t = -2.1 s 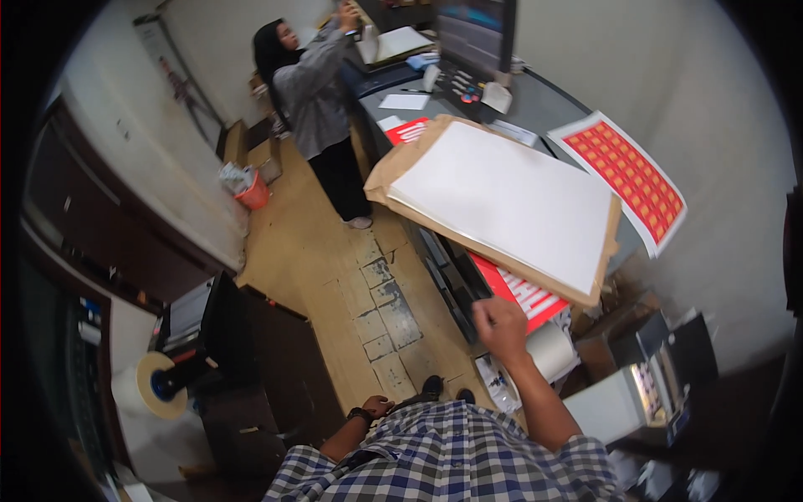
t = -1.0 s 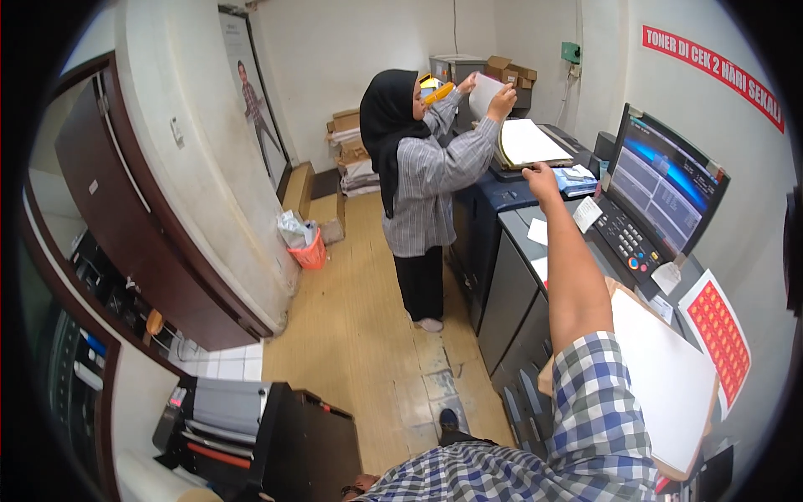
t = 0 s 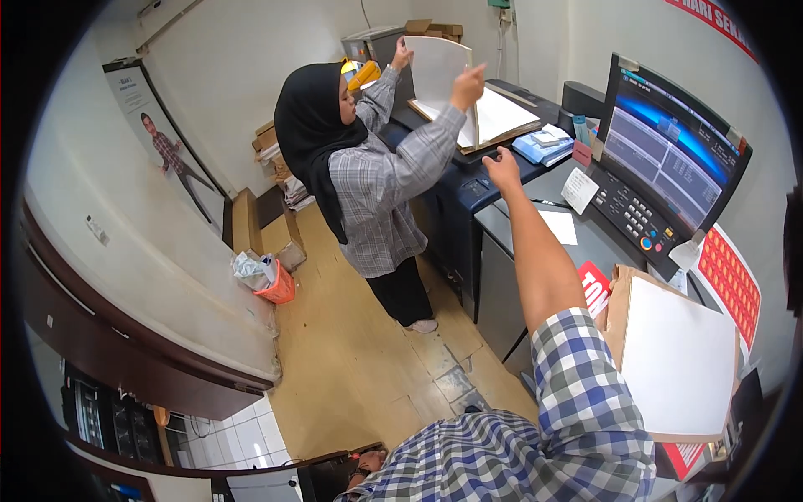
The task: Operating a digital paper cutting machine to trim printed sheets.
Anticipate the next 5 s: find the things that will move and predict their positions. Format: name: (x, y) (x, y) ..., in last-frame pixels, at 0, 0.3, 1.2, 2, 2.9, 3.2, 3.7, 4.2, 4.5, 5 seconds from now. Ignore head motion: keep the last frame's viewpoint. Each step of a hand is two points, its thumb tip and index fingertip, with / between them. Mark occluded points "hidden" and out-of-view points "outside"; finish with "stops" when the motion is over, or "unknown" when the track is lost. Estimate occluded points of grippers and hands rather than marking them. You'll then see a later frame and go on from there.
stack of glossy white sheets with yellow backing: (440, 80) (440, 80) (468, 163) (489, 182) (428, 114) (349, 101) (203, 338) (178, 261) (193, 196) (241, 153)
left hand: (391, 441)/(393, 448) (382, 434)/(384, 441) (412, 396)/(416, 403) (372, 397)/(365, 392) (393, 413)/(388, 408) (262, 339)/(268, 315) (178, 370)/(185, 357) (177, 303)/(183, 299) (175, 234)/(182, 229) (230, 186)/(239, 185)
right hand: (483, 158)/(498, 147) (489, 161)/(504, 152) (501, 185)/(511, 197) (540, 209)/(542, 197) (607, 225)/(577, 197) (516, 124)/(474, 109) (296, 299)/(292, 286) (252, 259)/(253, 251) (253, 213)/(255, 205) (276, 164)/(281, 159)

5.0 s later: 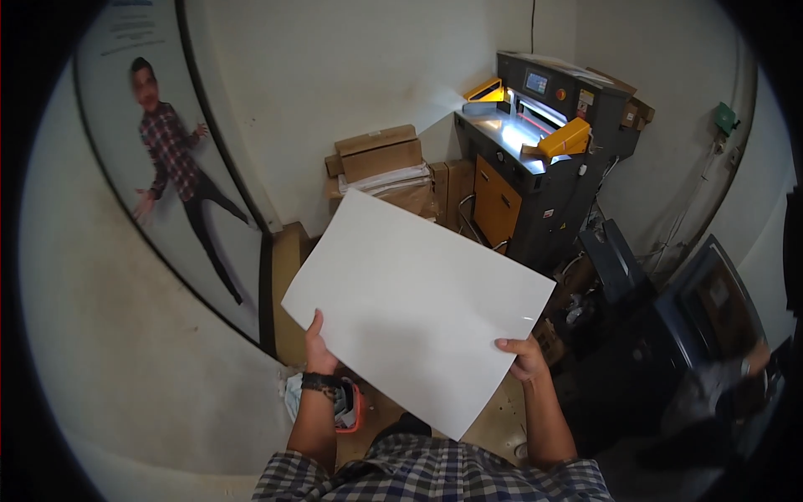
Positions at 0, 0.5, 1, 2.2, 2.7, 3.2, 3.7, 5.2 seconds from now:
stack of glossy white sheets with yellow backing: (417, 307) (487, 181) (490, 134) (495, 126) (496, 129) (497, 123) (497, 124) (492, 101)
left hand: (318, 310)/(335, 304) (432, 157)/(440, 163) (455, 128)/(458, 132) (467, 119)/(468, 129) (472, 117)/(473, 126) (470, 124)/(468, 132) (473, 120)/(467, 131) (507, 107)/(508, 102)
right hand: (498, 348)/(490, 320) (538, 210)/(535, 207) (512, 141)/(513, 141) (528, 131)/(533, 137) (526, 128)/(538, 143) (520, 124)/(535, 138) (530, 128)/(541, 141) (505, 110)/(509, 110)

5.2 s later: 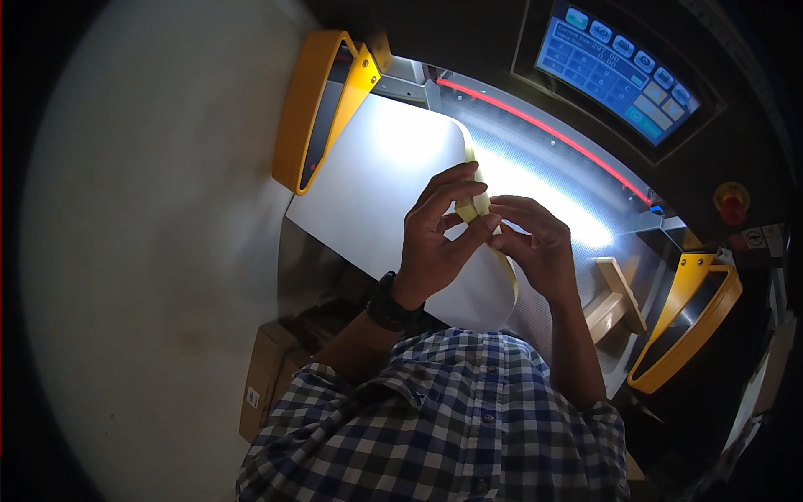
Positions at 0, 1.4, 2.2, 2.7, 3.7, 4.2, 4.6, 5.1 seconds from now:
right hand: (491, 236)/(492, 208) (495, 236)/(498, 208) (495, 239)/(496, 212) (497, 237)/(499, 211) (518, 225)/(513, 205) (507, 235)/(511, 208) (506, 233)/(510, 205) (531, 217)/(529, 200)

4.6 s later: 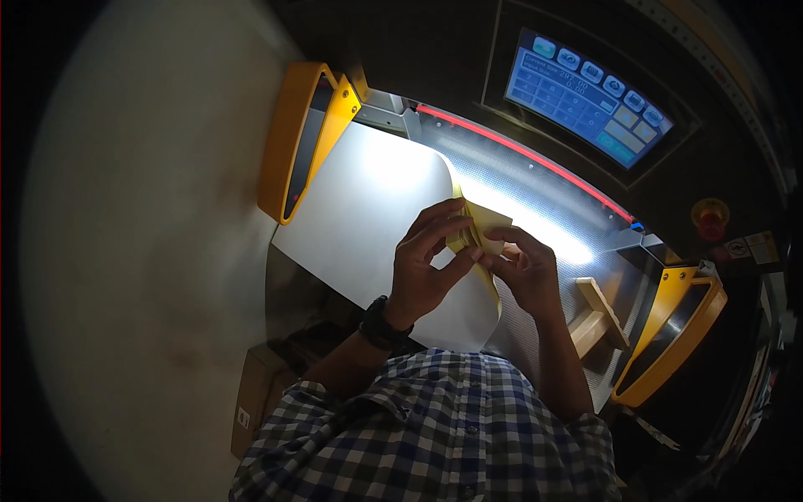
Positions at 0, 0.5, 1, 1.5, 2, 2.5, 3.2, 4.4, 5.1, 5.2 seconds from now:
right hand: (480, 261)/(485, 234) (506, 245)/(503, 228) (480, 262)/(483, 233) (483, 257)/(484, 233) (507, 244)/(496, 225) (482, 260)/(484, 231) (499, 237)/(499, 226) (513, 228)/(512, 219) (490, 253)/(490, 232) (487, 254)/(489, 232)

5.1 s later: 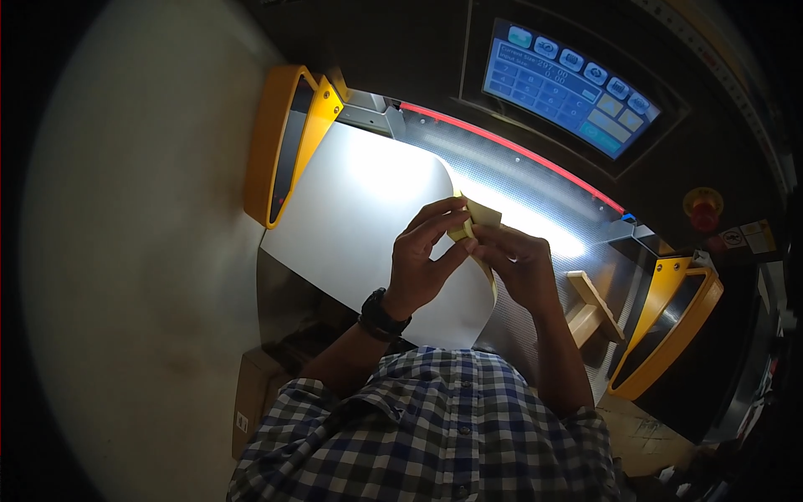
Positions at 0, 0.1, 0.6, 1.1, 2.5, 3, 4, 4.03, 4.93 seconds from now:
right hand: (476, 249)/(476, 228) (473, 251)/(474, 228) (474, 249)/(474, 228) (474, 248)/(474, 228) (482, 243)/(482, 223) (480, 248)/(479, 227) (485, 248)/(482, 228) (482, 249)/(482, 226) (494, 235)/(489, 221)

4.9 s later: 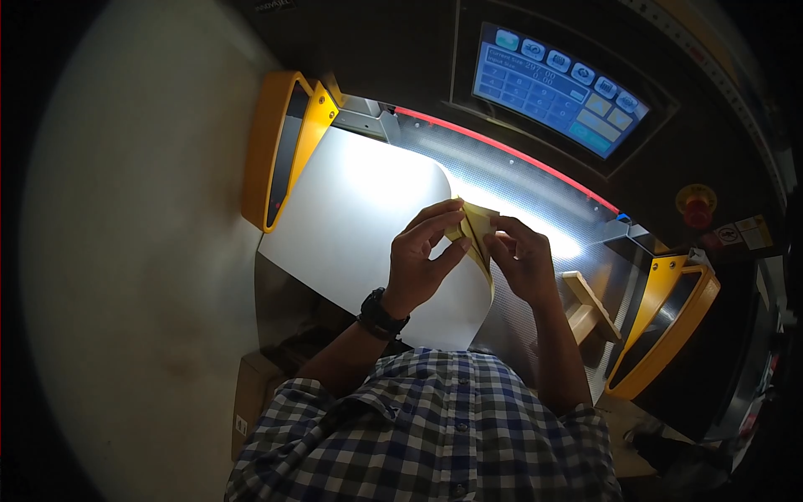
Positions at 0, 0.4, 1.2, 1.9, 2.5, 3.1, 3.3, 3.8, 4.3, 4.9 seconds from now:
right hand: (487, 236)/(482, 223) (475, 248)/(476, 230) (481, 245)/(477, 230) (486, 241)/(481, 228) (478, 250)/(480, 226) (491, 234)/(486, 218) (487, 246)/(480, 229) (480, 249)/(479, 231) (485, 243)/(481, 228) (480, 251)/(480, 231)

